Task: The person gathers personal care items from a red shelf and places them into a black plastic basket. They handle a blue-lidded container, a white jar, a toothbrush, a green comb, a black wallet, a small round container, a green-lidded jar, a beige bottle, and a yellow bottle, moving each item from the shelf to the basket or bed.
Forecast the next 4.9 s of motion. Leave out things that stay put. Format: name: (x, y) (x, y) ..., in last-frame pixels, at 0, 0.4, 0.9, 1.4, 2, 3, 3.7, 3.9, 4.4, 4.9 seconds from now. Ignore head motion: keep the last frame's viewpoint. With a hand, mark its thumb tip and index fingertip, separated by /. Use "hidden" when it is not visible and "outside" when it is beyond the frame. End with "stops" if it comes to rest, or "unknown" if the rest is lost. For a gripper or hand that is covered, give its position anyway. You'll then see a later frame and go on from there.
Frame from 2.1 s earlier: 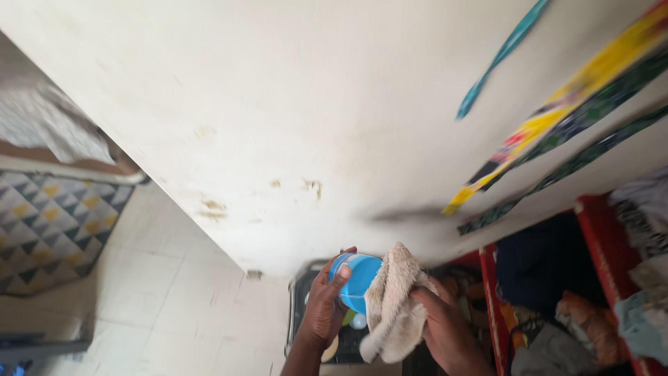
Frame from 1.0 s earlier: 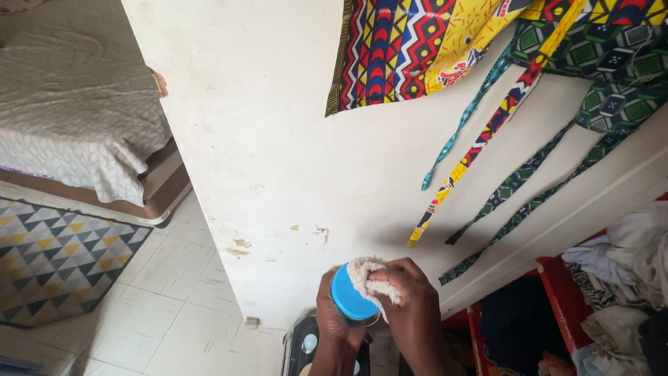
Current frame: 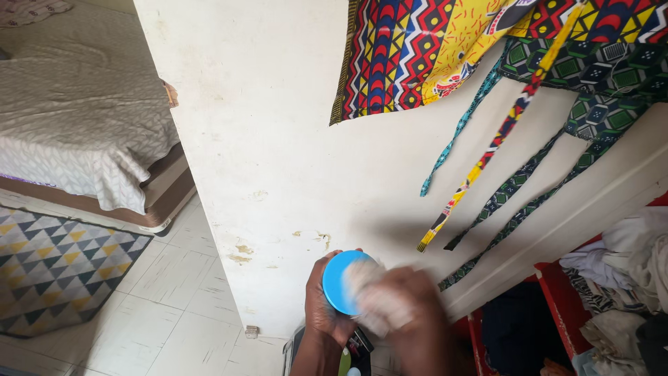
blue-lidded container: (343, 282) (341, 293) (347, 282) (355, 294) (352, 284) (349, 293) (360, 302) (345, 332) (355, 324) (355, 323)
beige cloth: (374, 295) (364, 297) (402, 274) (387, 278) (384, 293) (408, 331) (387, 353) (357, 366) (367, 362) (367, 363)
left hand: (329, 253)/(351, 250) (331, 272)/(347, 265) (318, 260)/(335, 254) (335, 264)/(349, 261) (331, 258)/(346, 253) (331, 265)/(349, 265) (341, 282)/(352, 290) (344, 311)/(332, 319) (349, 320)/(341, 314) (344, 324)/(340, 313)
right hand: (365, 313)/(365, 289) (362, 310)/(360, 291) (394, 267)/(402, 254) (382, 278)/(385, 263) (362, 279)/(373, 256) (419, 291)/(405, 299) (386, 330)/(375, 313) (364, 361)/(357, 346) (366, 349)/(367, 333) (365, 348)/(364, 330)

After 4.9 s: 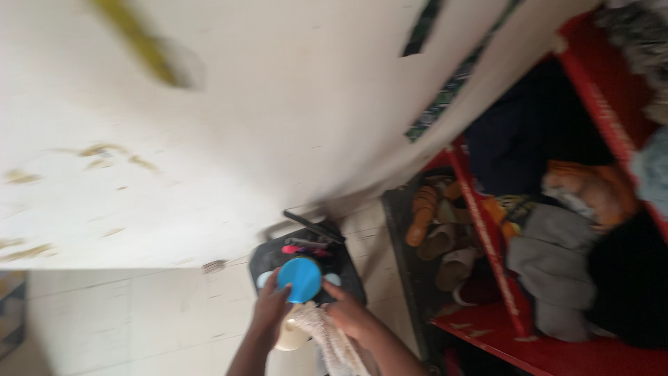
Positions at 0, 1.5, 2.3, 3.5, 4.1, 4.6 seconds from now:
blue-lidded container: (300, 281) (298, 296) stops
beige cloth: (329, 339) (338, 308) stops
left hand: (289, 285)/(282, 269) (296, 319)/(300, 305) (517, 188)/(498, 165) unknown
right hand: (323, 309)/(318, 280) (404, 310)/(391, 300) outside unknown

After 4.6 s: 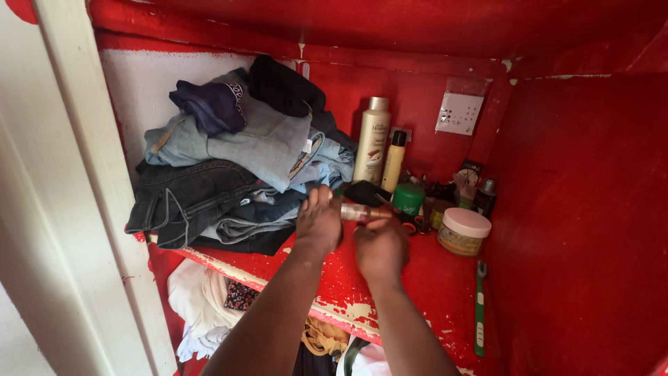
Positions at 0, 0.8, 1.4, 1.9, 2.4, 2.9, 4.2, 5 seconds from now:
clear spray bottle with gold cap: (357, 212) (264, 280) outside outside outside outside outside outside
small round maroon compact: (371, 231) (388, 226) (314, 269) outside outside outside outside outside
left hand: (333, 220)/(335, 201) (256, 315)/(275, 290) outside outside outside outside outside unknown
right hand: (362, 226)/(370, 230) (407, 221)/(396, 213) (303, 237)/(310, 255) outside outside outside outside outside

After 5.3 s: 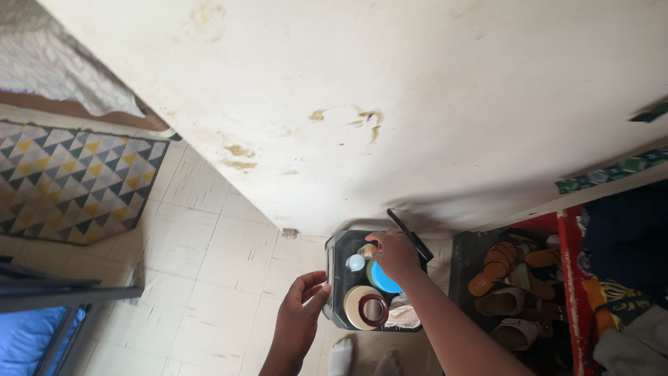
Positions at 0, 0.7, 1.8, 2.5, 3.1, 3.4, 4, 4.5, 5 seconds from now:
left hand: (326, 288)/(323, 277) (505, 260)/(488, 241) outside unknown
right hand: (373, 253)/(369, 241) (540, 262)/(529, 241) unknown

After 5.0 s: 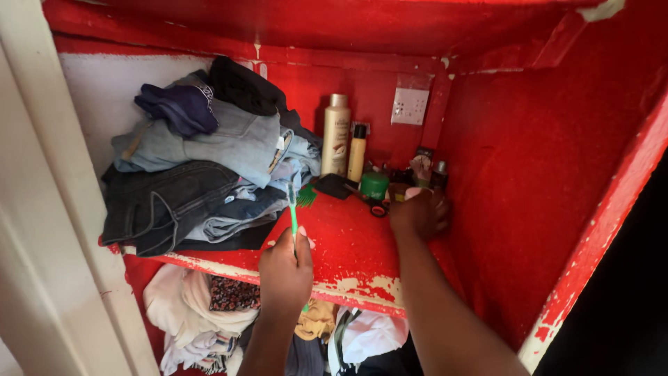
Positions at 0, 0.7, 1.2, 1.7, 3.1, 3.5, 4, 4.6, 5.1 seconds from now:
green toothbrush: (295, 232) (296, 230) (297, 251) outside hidden hidden hidden outside outside
white-lidded jar of yellow cream: (419, 197) (421, 193) (369, 239) outside outside outside outside outside outside
left hand: (303, 230)/(303, 244) (303, 229)/(305, 243) (310, 238)/(304, 241) outside unknown
right hand: (394, 194)/(426, 188) (427, 191)/(439, 186) (399, 243)/(367, 226) outside/(295, 364) outside outside outside outside outside

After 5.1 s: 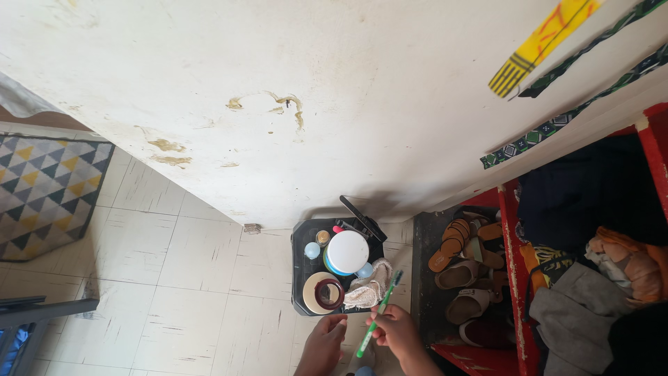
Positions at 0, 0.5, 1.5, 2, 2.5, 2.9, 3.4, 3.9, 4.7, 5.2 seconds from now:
green toothbrush: (379, 313) (366, 271) (366, 271) hidden hidden hidden hidden hidden hidden hidden
left hand: (344, 321)/(345, 320) (333, 311)/(337, 310) (371, 288)/(376, 287) (484, 282)/(480, 274) outside unknown
right hand: (373, 315)/(372, 315) (376, 294)/(370, 284) (456, 298)/(445, 281) (588, 346)/(567, 321) unknown

